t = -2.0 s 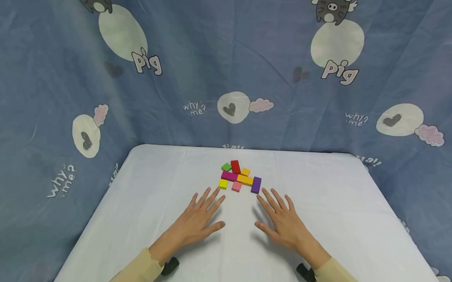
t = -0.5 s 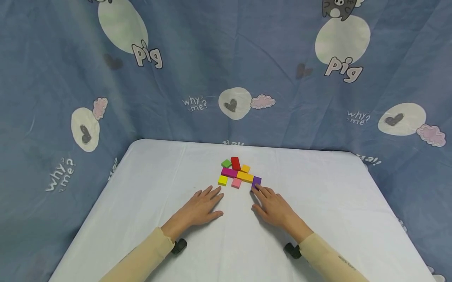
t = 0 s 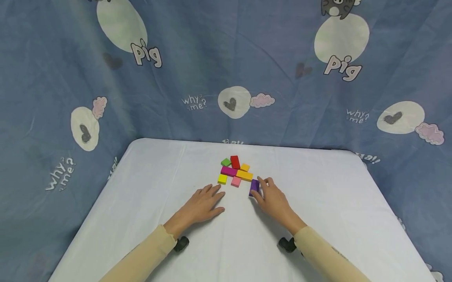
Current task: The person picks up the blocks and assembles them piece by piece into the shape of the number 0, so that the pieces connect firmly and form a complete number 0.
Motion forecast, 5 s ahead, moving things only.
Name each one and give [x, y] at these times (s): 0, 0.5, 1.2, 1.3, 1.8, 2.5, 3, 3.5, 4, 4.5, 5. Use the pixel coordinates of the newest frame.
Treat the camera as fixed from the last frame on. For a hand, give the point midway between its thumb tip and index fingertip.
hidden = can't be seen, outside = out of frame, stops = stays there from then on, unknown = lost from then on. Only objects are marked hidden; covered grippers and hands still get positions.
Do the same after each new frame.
purple rectangular block: [254, 187] [254, 189] [245, 199] [243, 200] [237, 203] [236, 205] [236, 205] [236, 207] [236, 208] [235, 211] [235, 212]
left hand: [218, 201] [218, 200] [221, 200] [223, 200] [225, 203] [224, 203] [224, 203] [224, 205] [227, 205] [225, 208] [225, 209]
right hand: [247, 186] [248, 188] [240, 198] [238, 200] [233, 202] [233, 185] [234, 185] [231, 183] [230, 183] stops

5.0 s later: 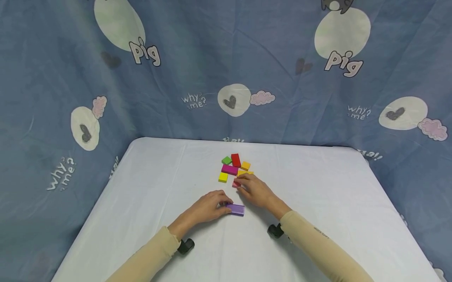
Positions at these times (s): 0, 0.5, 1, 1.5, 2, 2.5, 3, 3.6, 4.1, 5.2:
purple rectangular block: [235, 210] [235, 211] [235, 214] [235, 214] [234, 217] [234, 220] stops
pink square block: [237, 183] [238, 185] [238, 186] [239, 186] [240, 187] [241, 189] [242, 192] [245, 196] [247, 199] [249, 206]
left hand: [225, 207] [225, 207] [226, 210] [225, 212] [225, 214] [225, 216] stops
right hand: [230, 185] [230, 185] [231, 183] [232, 183] [233, 185] [234, 187] [236, 189] [239, 193] [240, 196] [242, 203]

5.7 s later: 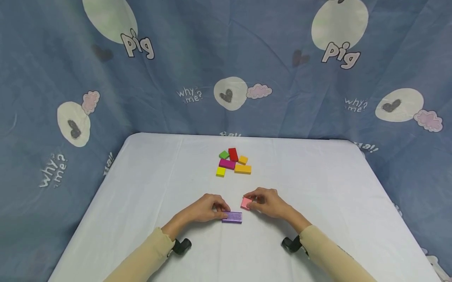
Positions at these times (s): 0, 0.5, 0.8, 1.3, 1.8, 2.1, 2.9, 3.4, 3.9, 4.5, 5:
left hand: [222, 214] [222, 214] [222, 214] [222, 214] [222, 214] [222, 214] [221, 204] [219, 186] [218, 176] [215, 179] [215, 183]
right hand: [239, 201] [240, 204] [240, 206] [240, 206] [240, 207] [240, 207] [235, 227] stops

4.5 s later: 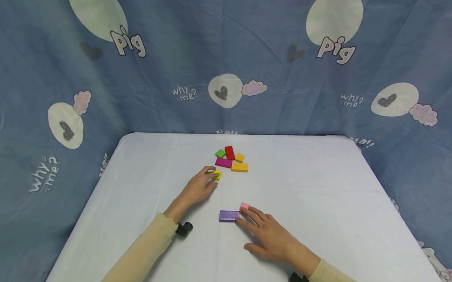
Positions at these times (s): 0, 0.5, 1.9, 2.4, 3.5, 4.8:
yellow square block: [217, 175] [217, 179] [216, 188] [216, 194] [215, 205] [215, 207]
left hand: [212, 178] [212, 183] [211, 185] [211, 191] [210, 202] [212, 175]

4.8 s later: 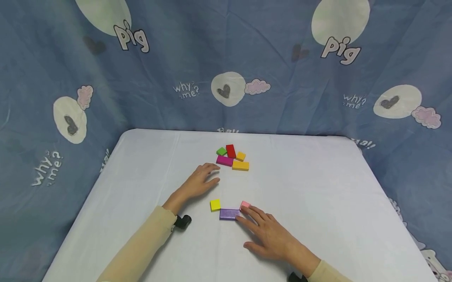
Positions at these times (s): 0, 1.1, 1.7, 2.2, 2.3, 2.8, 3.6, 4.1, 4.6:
magenta rectangular block: [225, 161] [224, 162] [223, 164] [222, 165] [221, 166] [221, 167] [219, 169] [216, 172] [217, 173]

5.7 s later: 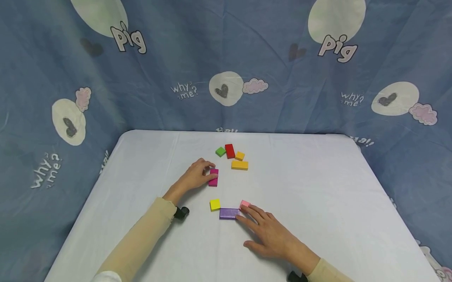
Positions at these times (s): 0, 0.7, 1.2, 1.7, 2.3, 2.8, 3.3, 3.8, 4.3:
magenta rectangular block: [213, 178] [212, 179] [213, 182] [214, 185] [215, 188] stops
left hand: [210, 172] [209, 174] [209, 177] [210, 180] [212, 183] [212, 185] [211, 183] [208, 194] [210, 217]

